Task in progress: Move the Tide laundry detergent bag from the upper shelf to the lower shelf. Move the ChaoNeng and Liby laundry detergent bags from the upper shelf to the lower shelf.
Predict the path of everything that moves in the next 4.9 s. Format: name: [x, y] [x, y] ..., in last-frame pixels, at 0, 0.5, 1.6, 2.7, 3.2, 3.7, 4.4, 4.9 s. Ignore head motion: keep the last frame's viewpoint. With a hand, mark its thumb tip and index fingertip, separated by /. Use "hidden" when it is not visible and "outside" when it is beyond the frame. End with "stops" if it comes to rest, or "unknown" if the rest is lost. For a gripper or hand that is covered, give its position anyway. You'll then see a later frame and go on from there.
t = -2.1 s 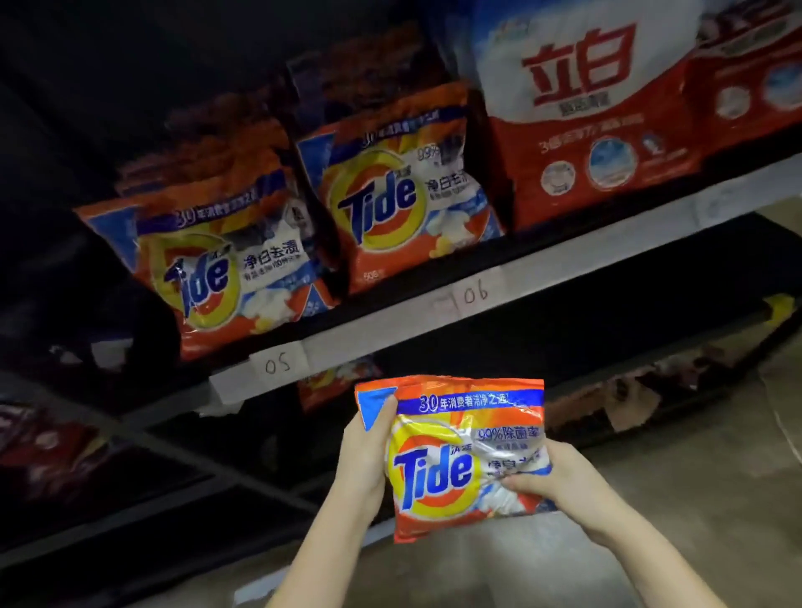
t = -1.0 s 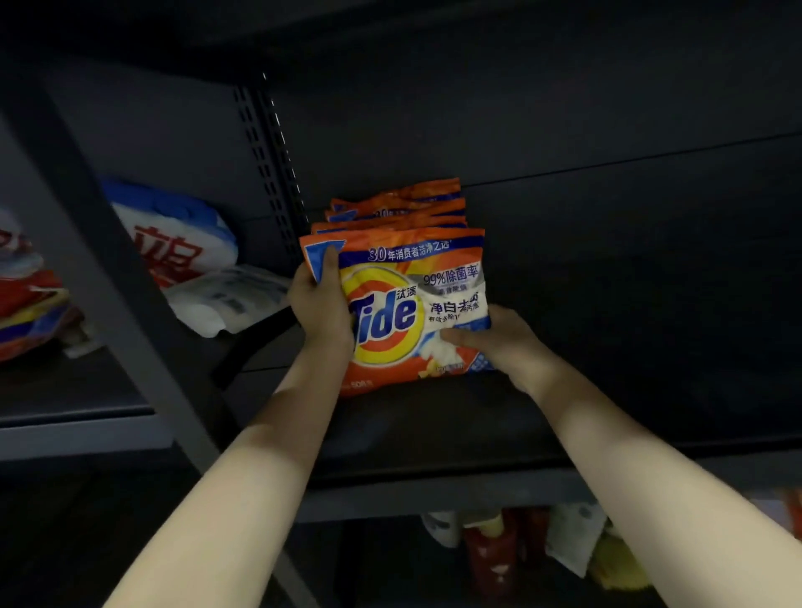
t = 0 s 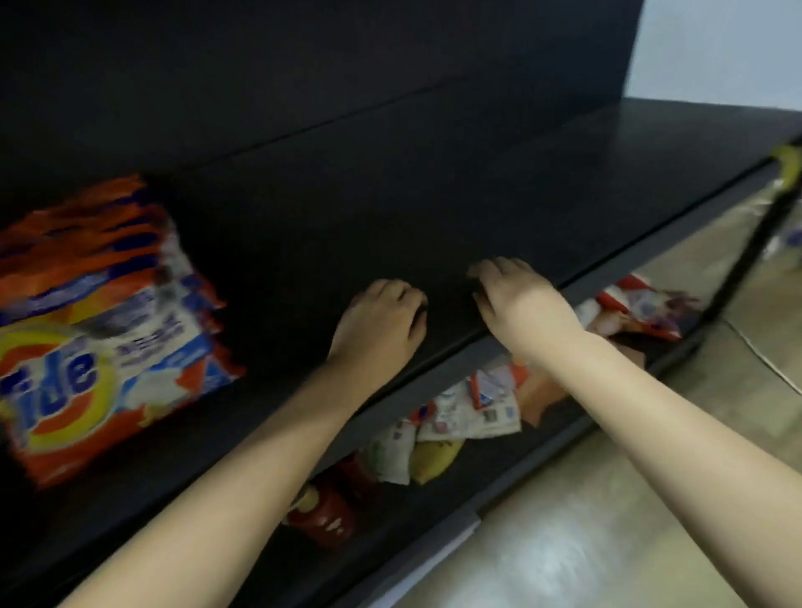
left hand: [427, 304]/[430, 286] outside unknown
right hand: [479, 289]/[473, 270] outside unknown

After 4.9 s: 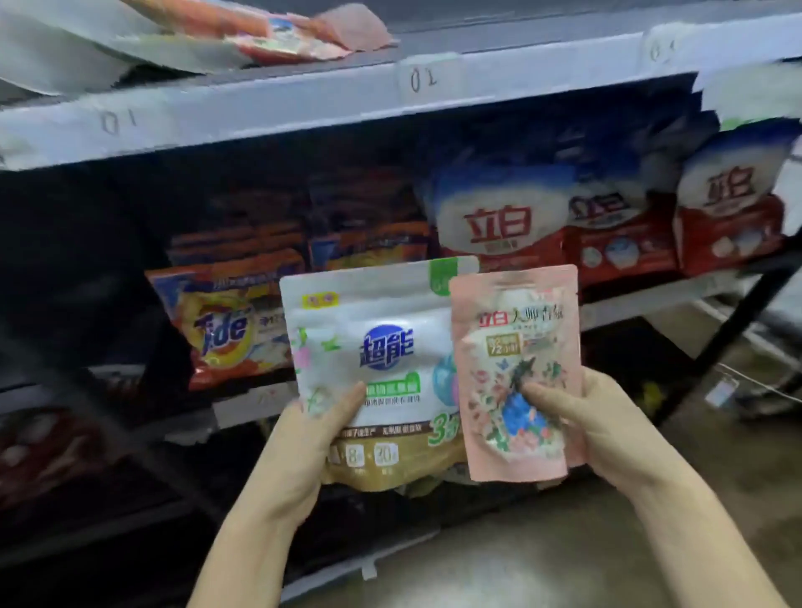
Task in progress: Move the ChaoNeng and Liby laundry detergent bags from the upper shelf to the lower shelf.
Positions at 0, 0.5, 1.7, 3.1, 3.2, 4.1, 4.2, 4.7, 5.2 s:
white and gold ChaoNeng pouch: [380, 374] [475, 451] [378, 352] [370, 343] [370, 342] [396, 355] [396, 355] hidden hidden
pink Liby pouch: [519, 374] [550, 453] [417, 342] [421, 334] [421, 335] [439, 346] [439, 346] hidden hidden
left hand: [378, 390]/[381, 371] [440, 477]/[427, 485] [370, 352]/[368, 348] [368, 357]/[345, 343] [367, 357]/[346, 344] [439, 390]/[435, 381] [466, 394]/[462, 384] [665, 396]/[652, 382] outside
right hand: [525, 413]/[502, 383] [545, 473]/[537, 472] [418, 338]/[416, 335] [426, 341]/[436, 328] [427, 342]/[436, 330] [478, 389]/[473, 370] [505, 396]/[500, 378] [713, 431]/[716, 420] outside

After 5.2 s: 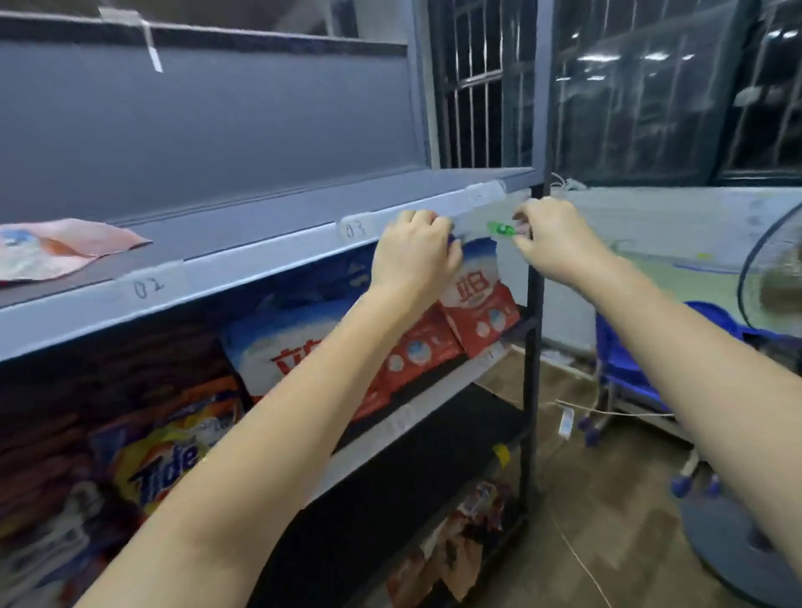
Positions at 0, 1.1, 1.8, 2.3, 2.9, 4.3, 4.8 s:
pink Liby pouch: hidden outside outside outside outside [166, 431] outside
pink Liby pouch: [94, 236] [52, 233] [78, 221] [16, 185] outside [271, 370] [320, 598]
left hand: [454, 233]/[444, 223] outside outside outside outside [185, 439]/[185, 422] outside
right hand: [516, 231]/[518, 212] [15, 244]/[91, 236] [102, 226]/[132, 233] [47, 191]/[54, 183] [44, 220]/[5, 204] [291, 382]/[279, 377] [326, 607]/[323, 601]

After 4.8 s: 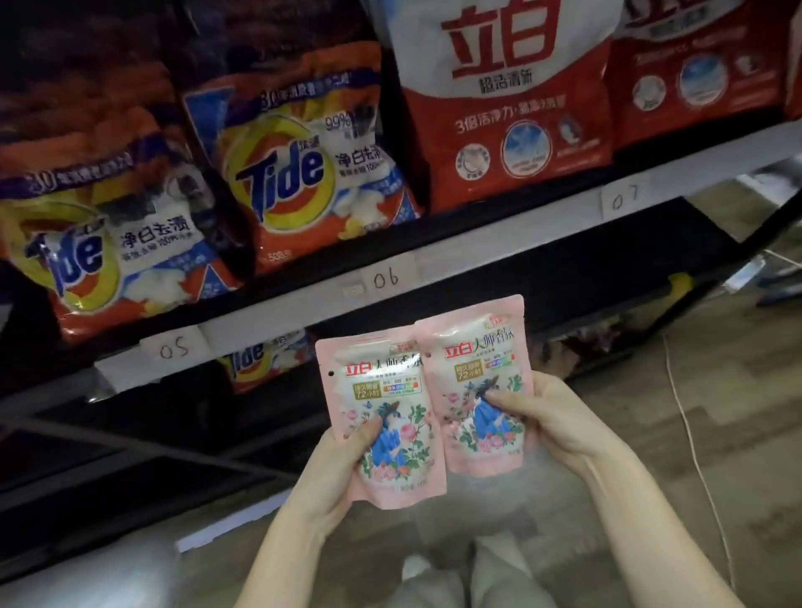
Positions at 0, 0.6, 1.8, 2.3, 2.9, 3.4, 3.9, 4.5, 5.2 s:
pink Liby pouch: [382, 417] [382, 355] [392, 244] [395, 248] [390, 243] [387, 246] [381, 240] stops
pink Liby pouch: [476, 386] [432, 330] [443, 245] [442, 247] [429, 252] [424, 254] [403, 257] stops
left hand: [386, 413]/[399, 404] [384, 351]/[384, 353] [394, 242]/[386, 236] [407, 265]/[398, 246] [405, 258]/[400, 239] [395, 262]/[389, 250] [379, 285]/[377, 276] [384, 287]/[381, 280] [480, 290]/[476, 283]
right hand: [484, 399]/[473, 386] [435, 334]/[431, 328] [438, 247]/[444, 242] [438, 248]/[444, 242] [430, 254]/[432, 247] [430, 261]/[425, 251] [408, 266]/[405, 257] [417, 275]/[417, 262] [497, 283]/[496, 266]

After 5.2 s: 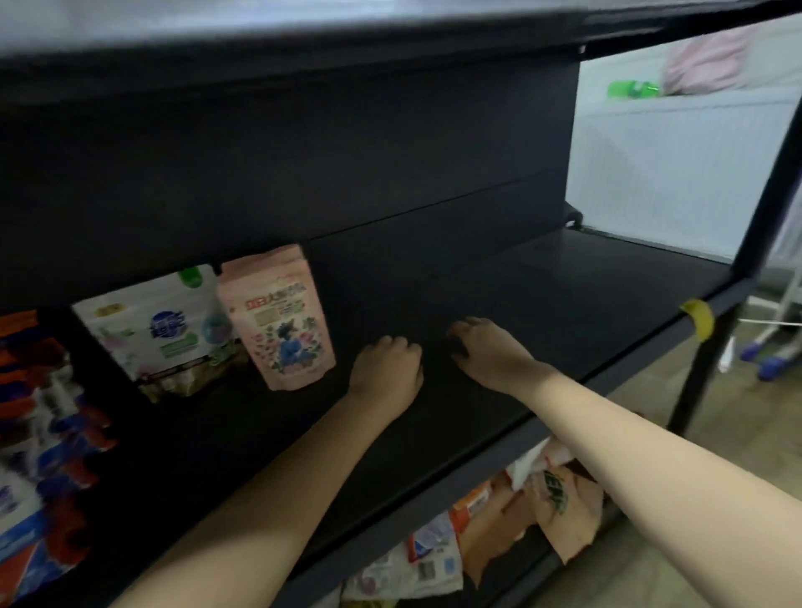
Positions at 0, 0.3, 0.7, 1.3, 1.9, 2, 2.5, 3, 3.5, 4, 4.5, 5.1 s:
left hand: [422, 358]/[415, 351] [576, 327]/[560, 326] outside unknown
right hand: [449, 344]/[441, 323] [612, 330]/[600, 314] unknown

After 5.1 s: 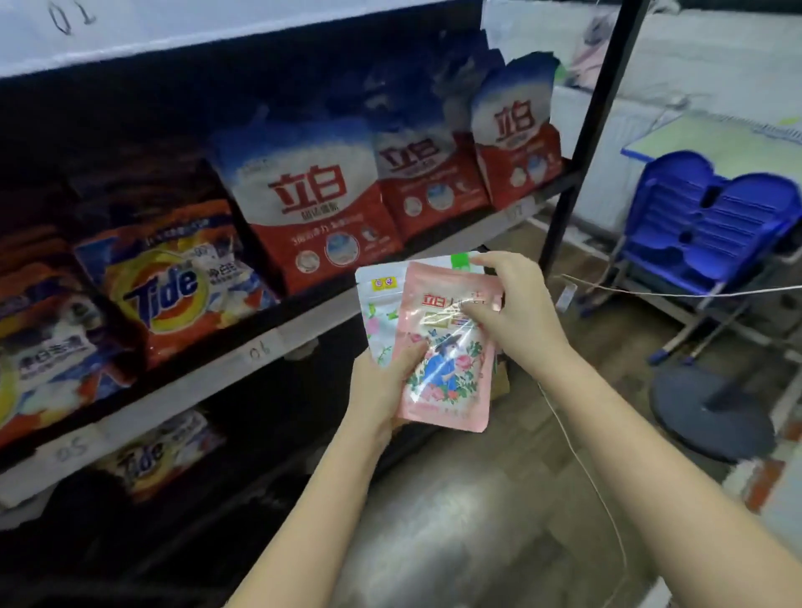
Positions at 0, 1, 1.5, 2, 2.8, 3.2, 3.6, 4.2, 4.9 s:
white and gold ChaoNeng pouch: [386, 313] [295, 394] [255, 392] [245, 374] [239, 358] [246, 368] [247, 369] [247, 369] hidden
pink Liby pouch: [446, 347] [333, 365] [308, 349] [303, 350] [298, 350] [298, 352] [298, 352] [298, 352] hidden
left hand: [428, 345]/[421, 334] [277, 395]/[278, 389] [232, 397]/[225, 389] [217, 368]/[213, 364] [210, 360]/[202, 360] [262, 379]/[244, 373] [343, 375]/[339, 360] [490, 341]/[486, 333] outside
right hand: [465, 304]/[467, 263] [338, 367]/[339, 360] [311, 348]/[308, 337] [307, 353]/[312, 337] [304, 358]/[310, 338] [311, 366]/[319, 342] [361, 358]/[356, 339] [512, 342]/[511, 322] outside

